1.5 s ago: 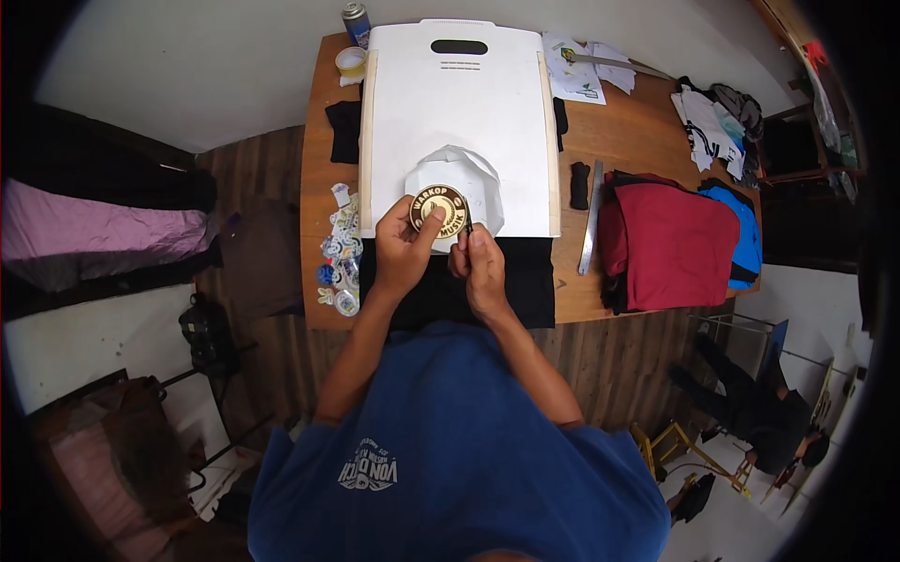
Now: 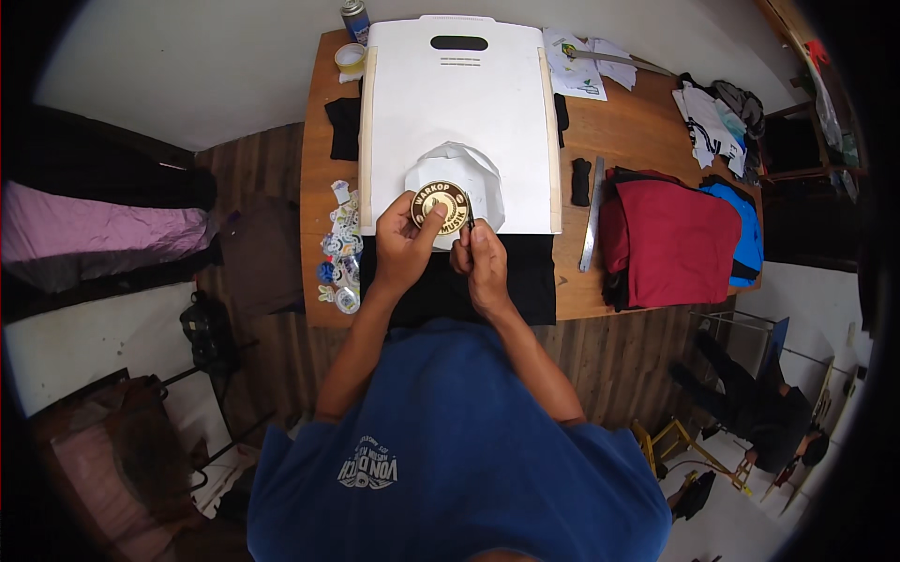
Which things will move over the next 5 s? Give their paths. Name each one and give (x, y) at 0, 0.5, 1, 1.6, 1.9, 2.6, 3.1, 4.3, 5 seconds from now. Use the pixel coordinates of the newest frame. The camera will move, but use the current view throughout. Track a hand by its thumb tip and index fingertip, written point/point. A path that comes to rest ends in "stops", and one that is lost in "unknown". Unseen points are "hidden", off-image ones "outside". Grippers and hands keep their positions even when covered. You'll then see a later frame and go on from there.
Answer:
round brown and cream logo sticker: (440, 209) (442, 208) (440, 209) (439, 209) (442, 217) (446, 219) (447, 219) (441, 230) (447, 231)
blue-handled thread snips: (470, 216) (472, 215) (471, 214) (486, 213) (495, 212) (499, 209) (501, 205) (484, 209) (487, 230)
left hand: (437, 203)/(437, 204) (438, 204)/(438, 203) (438, 204)/(438, 203) (436, 205)/(438, 204) (439, 213)/(439, 212) (445, 214)/(446, 213) (445, 216)/(446, 215) (437, 227)/(437, 226) (444, 230)/(446, 223)
right hand: (476, 222)/(458, 239) (477, 221)/(458, 240) (478, 220)/(459, 239) (487, 216)/(466, 228) (471, 208)/(464, 209) (477, 203)/(471, 209) (477, 201)/(473, 206) (482, 213)/(464, 222) (493, 229)/(470, 242)

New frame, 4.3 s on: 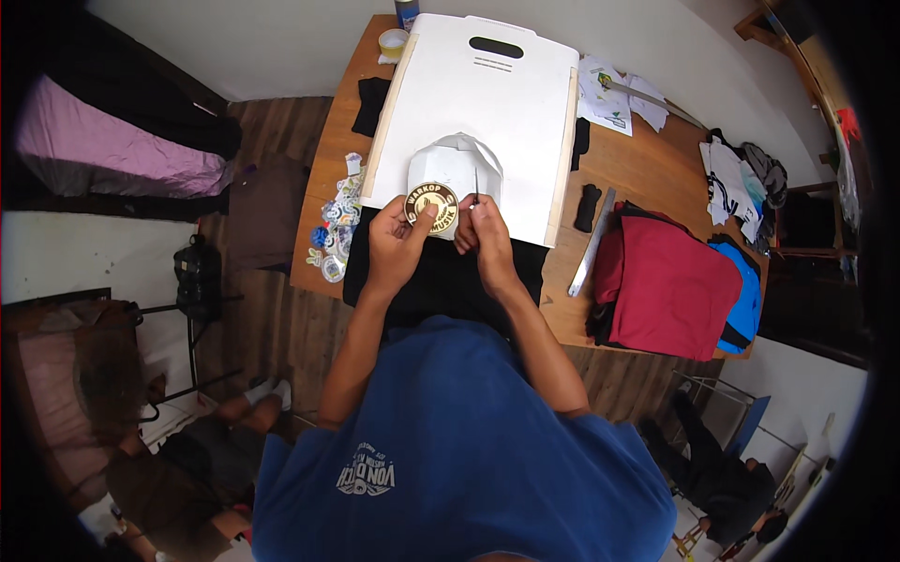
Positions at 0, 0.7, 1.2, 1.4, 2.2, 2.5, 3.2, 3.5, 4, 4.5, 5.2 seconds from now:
round brown and cream logo sticker: (430, 208) (434, 208) (439, 196) (431, 190) (415, 196) (405, 200) (425, 202) (428, 202) (424, 206) (407, 200) (422, 205)
blue-handled thread snips: (477, 197) (475, 218) (477, 212) (475, 213) (471, 220) (473, 193) (470, 207) (477, 212) (489, 213) (489, 179) (459, 216)
left hand: (427, 203)/(428, 203) (432, 206)/(436, 201) (438, 190)/(441, 188) (425, 186)/(434, 187) (407, 195)/(416, 193) (398, 196)/(408, 196) (422, 197)/(426, 192) (428, 198)/(429, 194) (423, 199)/(423, 202) (406, 194)/(407, 190) (419, 196)/(419, 198)
right hand: (473, 200)/(454, 206) (481, 218)/(456, 226) (486, 223)/(461, 231) (464, 215)/(454, 211) (449, 214)/(447, 213) (466, 194)/(468, 190) (473, 212)/(449, 221) (477, 219)/(452, 224) (461, 206)/(458, 212) (476, 183)/(484, 189) (465, 224)/(443, 241)

